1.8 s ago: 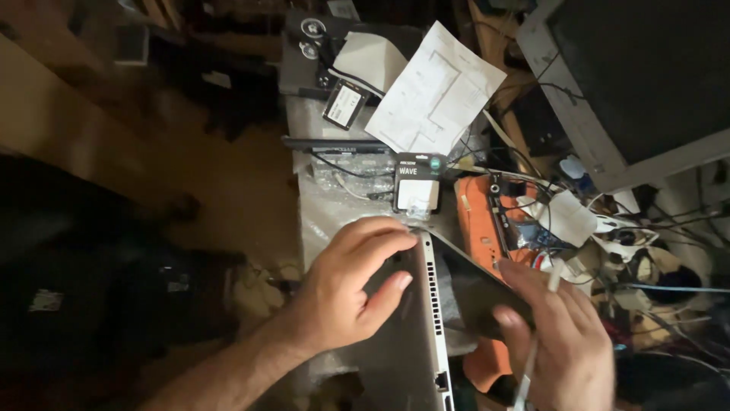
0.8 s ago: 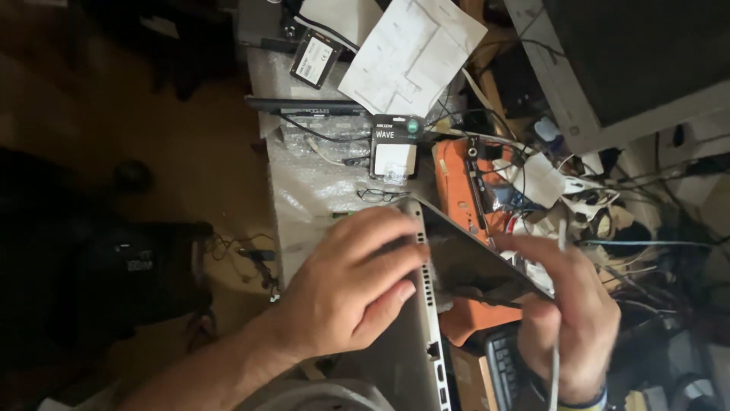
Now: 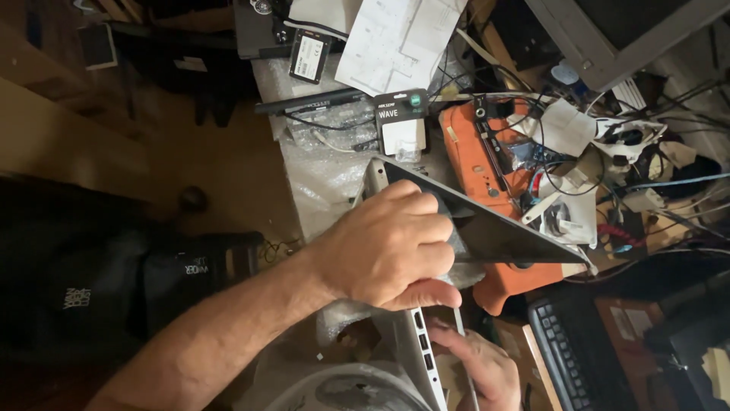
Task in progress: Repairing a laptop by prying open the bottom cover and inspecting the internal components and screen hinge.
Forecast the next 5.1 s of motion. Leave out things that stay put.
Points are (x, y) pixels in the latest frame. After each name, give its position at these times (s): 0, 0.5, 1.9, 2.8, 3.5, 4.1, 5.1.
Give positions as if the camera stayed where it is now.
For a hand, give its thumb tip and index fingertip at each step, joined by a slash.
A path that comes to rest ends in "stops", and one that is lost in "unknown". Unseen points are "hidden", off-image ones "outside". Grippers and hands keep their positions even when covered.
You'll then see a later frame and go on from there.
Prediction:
silver laptop: (439, 260) (439, 259) (465, 267) (470, 245) (462, 233) (441, 243) (350, 299)
thin metal pry tool: (467, 365) (466, 373) (444, 348) (500, 319) (515, 273) (551, 298) (427, 244)
left hand: (452, 307)/(414, 271) (454, 299)/(417, 267) (475, 297)/(431, 272) (451, 317)/(423, 260) (448, 326)/(431, 262) (432, 334)/(435, 251) (349, 268)/(382, 252)
right hand: (444, 366)/(429, 332) outside/(433, 335) (432, 373)/(412, 340) (474, 316)/(465, 300) (470, 274)/(456, 267) (452, 279)/(441, 267) (393, 262)/(396, 257)

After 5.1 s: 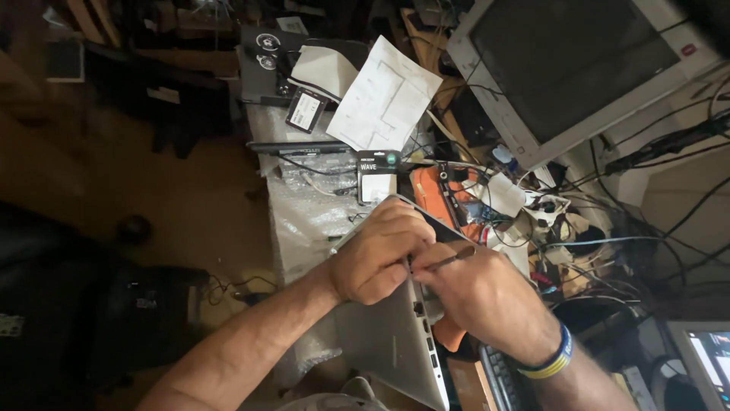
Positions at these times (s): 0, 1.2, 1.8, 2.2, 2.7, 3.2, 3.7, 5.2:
silver laptop: (399, 295) (393, 310) (384, 312) (390, 312) (385, 310) (385, 313) (391, 309) (395, 310)
thin metal pry tool: (447, 259) (459, 272) (491, 264) (495, 281) (467, 290) (432, 291) (476, 287) (465, 299)
left hand: (408, 265)/(420, 261) (408, 268)/(414, 268) (405, 266)/(405, 274) (409, 264)/(406, 271) (406, 258)/(411, 269) (405, 265)/(405, 276) (411, 277)/(418, 271) (420, 277)/(414, 273)
right hand: (421, 273)/(420, 270) (419, 279)/(419, 273) (440, 275)/(429, 279) (446, 282)/(434, 286) (424, 292)/(423, 291) (434, 296)/(413, 299) (440, 291)/(437, 296) (425, 291)/(428, 288)

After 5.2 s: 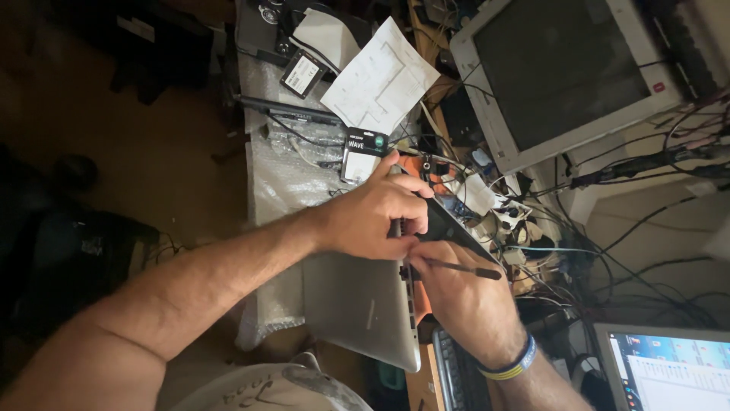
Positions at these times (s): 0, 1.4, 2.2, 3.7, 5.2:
silver laptop: (386, 272) (421, 261) (404, 271) (393, 273) (409, 280)
thin metal pry tool: (454, 267) (505, 299) (428, 291) (421, 278) (430, 286)
left hand: (414, 243)/(409, 240) (418, 236)/(404, 238) (410, 237)/(399, 243) (406, 239)/(399, 242) (392, 332)/(411, 277)
right hand: (417, 257)/(420, 255) (449, 282)/(429, 278) (420, 289)/(415, 288) (420, 303)/(407, 299) (407, 284)/(420, 283)

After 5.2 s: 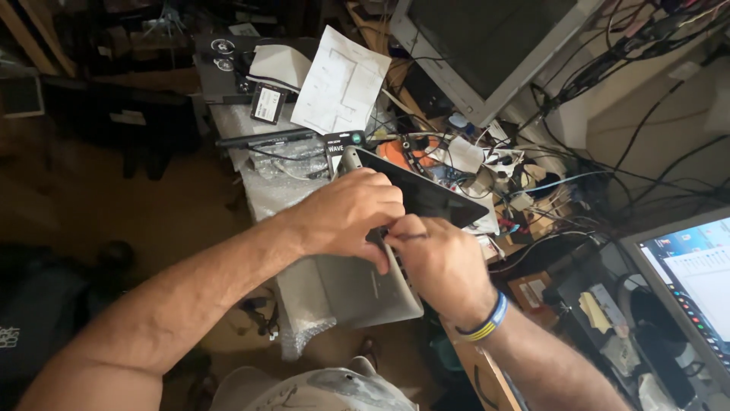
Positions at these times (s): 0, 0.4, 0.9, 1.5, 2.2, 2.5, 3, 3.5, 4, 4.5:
silver laptop: (382, 234) (375, 239) (386, 231) (400, 221) (401, 221) (398, 225) stops
thin metal pry tool: (408, 236) (371, 261) (443, 219) (475, 239) (436, 252) (397, 260) (470, 223) (418, 262) (462, 269) (508, 277)
left hand: (380, 282)/(384, 232) (384, 268)/(382, 229) (389, 279)/(381, 228) (389, 278)/(389, 227) (402, 274)/(389, 225) (402, 275)/(388, 224) (390, 276)/(401, 224) (396, 275)/(390, 224) (415, 262)/(387, 229) (408, 255)/(386, 230)
right hand: (388, 241)/(399, 236) (383, 251)/(389, 252) (406, 234)/(413, 231) (429, 243)/(429, 249) (403, 253)/(411, 257) (390, 260)/(408, 259) (419, 247)/(424, 251) (404, 260)/(420, 262) (413, 262)/(413, 262) (444, 275)/(430, 280)

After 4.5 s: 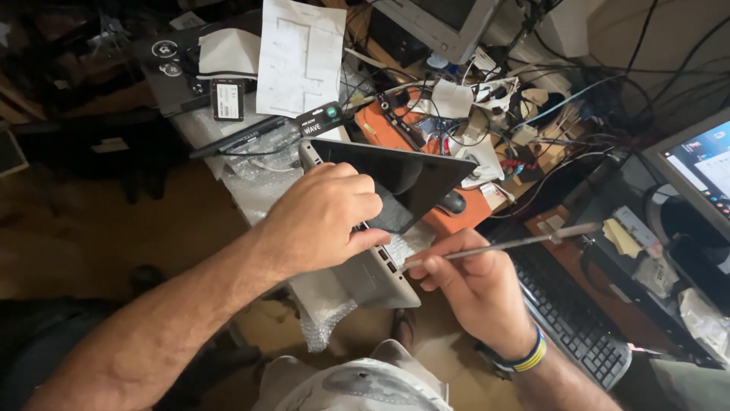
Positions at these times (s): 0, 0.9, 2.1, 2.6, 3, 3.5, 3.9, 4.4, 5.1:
silver laptop: (374, 217) (375, 216) (368, 222) (379, 215) (378, 212) (371, 218) (364, 223) (359, 223) (353, 222)
thin metal pry tool: (500, 247) (464, 235) hidden (499, 266) (508, 276) (504, 273) (481, 239) (486, 283) (421, 329)
left hand: (388, 243)/(356, 223) (378, 280)/(357, 224) (389, 249)/(361, 219) (392, 253)/(359, 222) (390, 255)/(357, 221) (386, 254)/(354, 224) (388, 251)/(356, 222) (391, 251)/(363, 217) (393, 242)/(367, 214)
right hand: (428, 260)/(416, 266) (425, 248)/(426, 253) (398, 268)/(400, 271) (447, 275)/(445, 279) (446, 285)/(444, 289) (430, 286)/(422, 296) (411, 279)/(422, 291) (425, 280)/(424, 285) (403, 288)/(401, 294)

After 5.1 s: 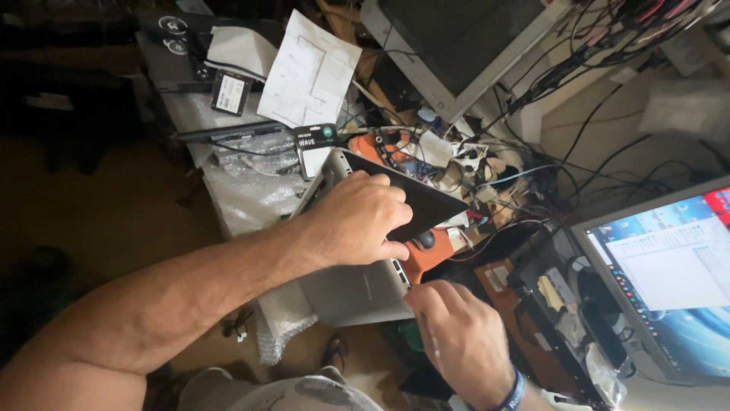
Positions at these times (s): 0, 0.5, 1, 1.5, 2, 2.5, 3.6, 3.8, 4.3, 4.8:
silver laptop: (371, 234) (372, 227) (375, 230) (388, 233) (401, 232) (409, 230) (396, 231) stops
thin metal pry tool: (431, 337) (491, 305) (442, 342) (481, 321) (510, 331) (483, 310) (469, 290) (481, 292) (494, 310) (495, 307)
left hand: (405, 258)/(386, 229) (414, 314)/(420, 280) (415, 328)/(402, 285) (417, 331)/(411, 285) (422, 324)/(414, 287) (416, 334)/(423, 285) (404, 338)/(413, 288) (407, 333)/(413, 288) (412, 332)/(411, 288) (420, 331)/(415, 289)
right hand: (419, 298)/(416, 304) (422, 290)/(428, 294) (422, 310)/(416, 306) (429, 301)/(431, 300) (445, 303)/(443, 301) (445, 309)/(437, 310) (431, 300)/(431, 305) (434, 298)/(431, 308) (428, 309)/(430, 311) (434, 306)/(434, 309)

